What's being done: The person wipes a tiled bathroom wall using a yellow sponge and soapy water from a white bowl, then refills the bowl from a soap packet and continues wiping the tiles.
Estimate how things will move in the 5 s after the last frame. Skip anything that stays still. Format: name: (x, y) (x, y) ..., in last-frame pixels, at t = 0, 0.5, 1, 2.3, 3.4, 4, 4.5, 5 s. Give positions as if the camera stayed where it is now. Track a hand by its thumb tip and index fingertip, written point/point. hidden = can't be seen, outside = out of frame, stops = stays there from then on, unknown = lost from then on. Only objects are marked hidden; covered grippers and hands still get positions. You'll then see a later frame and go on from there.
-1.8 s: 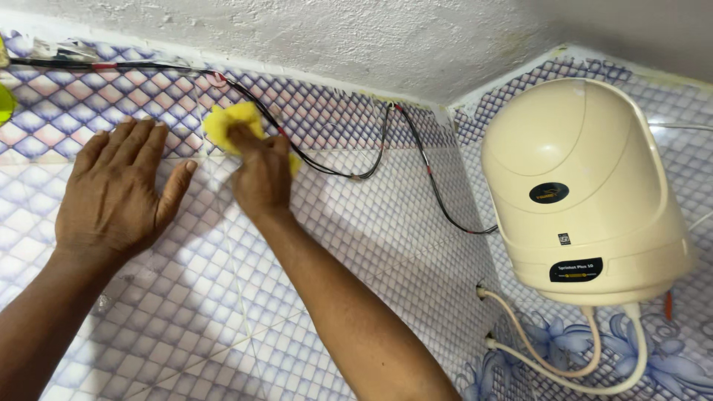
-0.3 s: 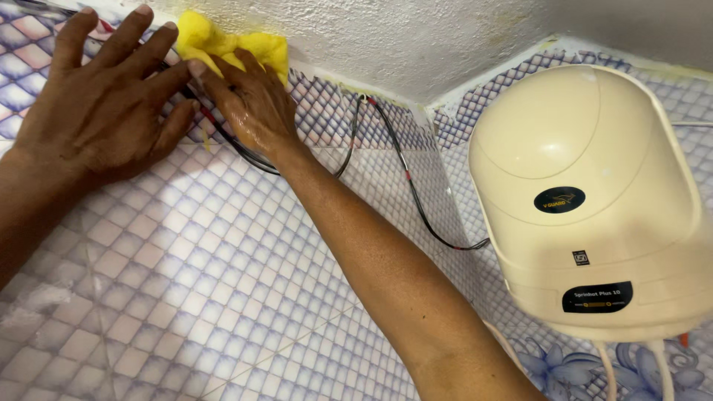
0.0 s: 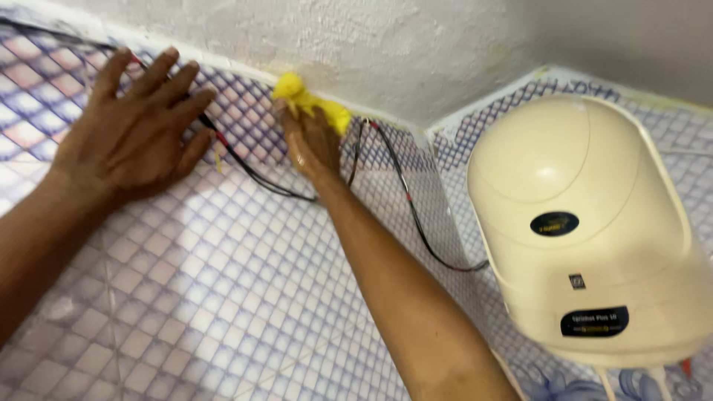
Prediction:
yellow sponge: (311, 104) (289, 94) (282, 110) (103, 123) (15, 88) outside (74, 113) outside
left hand: (208, 134)/(205, 85) (210, 137)/(205, 85) (171, 128)/(169, 76) (32, 176)/(27, 119) outside outside outside outside
right hand: (277, 106)/(291, 106) (243, 100)/(254, 93) (248, 121)/(251, 114) (108, 172)/(98, 134) outside outside outside outside

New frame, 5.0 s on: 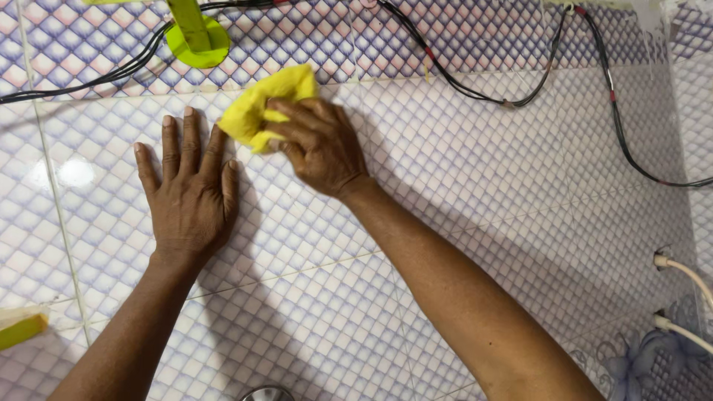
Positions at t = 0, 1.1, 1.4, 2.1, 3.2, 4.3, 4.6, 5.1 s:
yellow sponge: (267, 106) (289, 172) (403, 91) (448, 163) (405, 201) (388, 207) (357, 227) (402, 179)
right hand: (284, 140)/(274, 123) (309, 192)/(300, 175) (378, 119)/(382, 106) (409, 193)/(413, 176) (398, 237)/(401, 211) (394, 230)/(391, 225) (375, 250)/(364, 243) (401, 209)/(397, 201)

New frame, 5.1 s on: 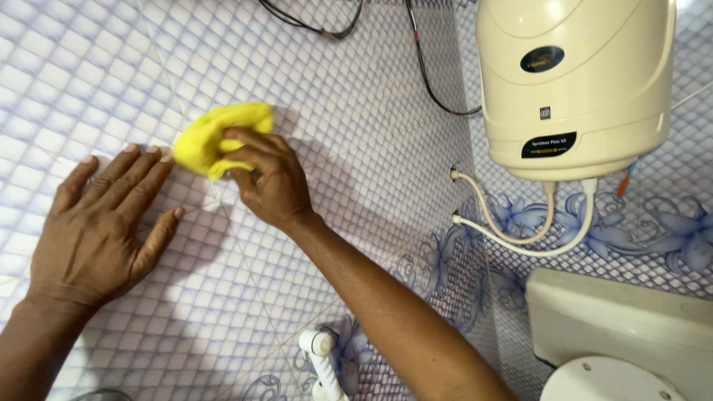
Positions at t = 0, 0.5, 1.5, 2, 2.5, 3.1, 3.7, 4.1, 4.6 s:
yellow sponge: (221, 138) (233, 104) outside (47, 234) (160, 394) outside (177, 371) outside outside
left hand: (178, 213)/(163, 156) (140, 196)/(102, 134) outside (46, 238)/outside outside/(130, 355) outside/(226, 381) outside/(139, 367) outside outside
right hand: (228, 174)/(219, 165) (205, 154)/(200, 139) outside/(8, 143) (1, 221)/(19, 211) (144, 374)/(131, 358) (236, 400)/(216, 379) (171, 400)/(152, 355) outside outside

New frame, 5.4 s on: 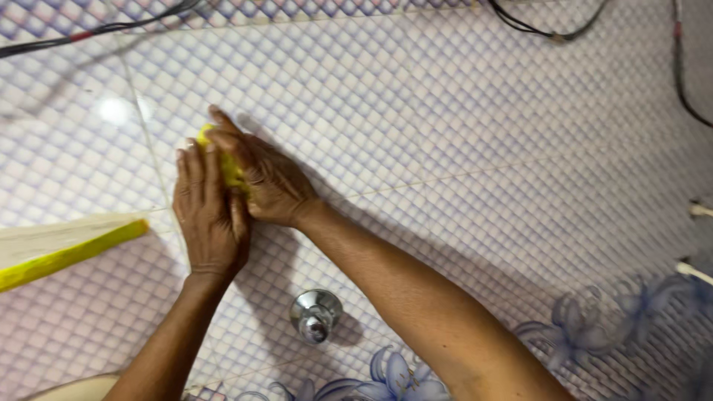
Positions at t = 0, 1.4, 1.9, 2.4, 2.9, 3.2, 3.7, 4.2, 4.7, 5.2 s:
yellow sponge: (225, 158) (111, 119) (47, 108) (156, 132) (189, 148) (144, 113) (247, 193) (181, 168) (207, 194) (311, 245)
left hand: (236, 189)/(210, 149) (126, 126)/(83, 97) (67, 118)/(18, 92) (174, 151)/(140, 122) (201, 161)/(174, 129) (182, 143)/(149, 108) (245, 198)/(231, 166) (204, 186)/(185, 153) (225, 197)/(177, 173) (300, 240)/(286, 210)
right hand: (217, 192)/(200, 136) (219, 123)/(177, 87) (212, 130)/(172, 100) (221, 139)/(188, 112) (222, 132)/(202, 107) (210, 130)/(195, 97) (213, 123)/(200, 90) (199, 165)/(183, 131) (222, 221)/(210, 175) (310, 257)/(314, 196)

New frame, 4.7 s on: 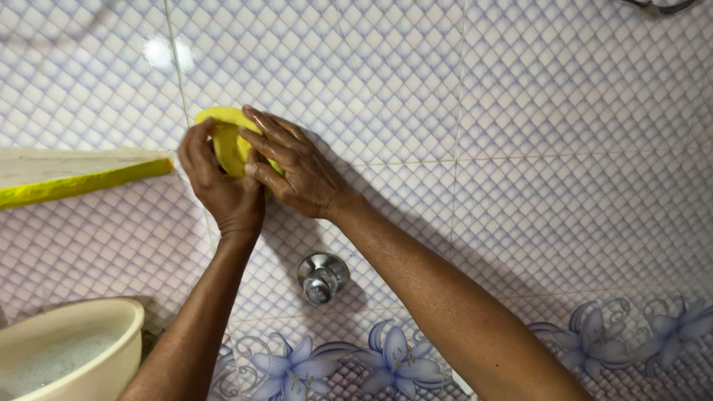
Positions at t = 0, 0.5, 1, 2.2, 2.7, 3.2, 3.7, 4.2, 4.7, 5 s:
yellow sponge: (236, 140) (322, 202) (399, 308) hidden hidden hidden hidden hidden hidden hidden
left hand: (253, 146)/(211, 116) (311, 194)/(304, 165) (369, 297)/(393, 278) unknown
right hand: (247, 168)/(241, 123) (316, 211)/(334, 156) (397, 300)/(407, 273) unknown

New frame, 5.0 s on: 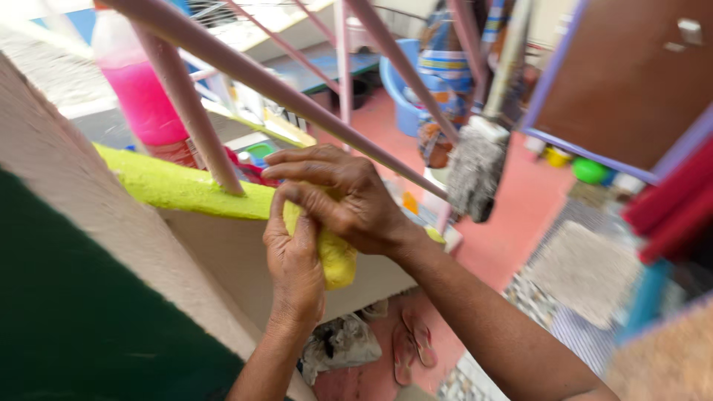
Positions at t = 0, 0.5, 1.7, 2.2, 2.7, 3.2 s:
yellow sponge: (328, 245) (284, 224) (254, 296) outside hidden hidden
pink soap pouch with white cap: (254, 173) (254, 173) (238, 229) outside hidden hidden
left hand: (304, 202)/(301, 173) (276, 196)/(262, 179) (247, 249)/(208, 219) outside unknown
right hand: (286, 193)/(269, 173) (267, 170)/(263, 151) (282, 234)/(262, 223) outside unknown

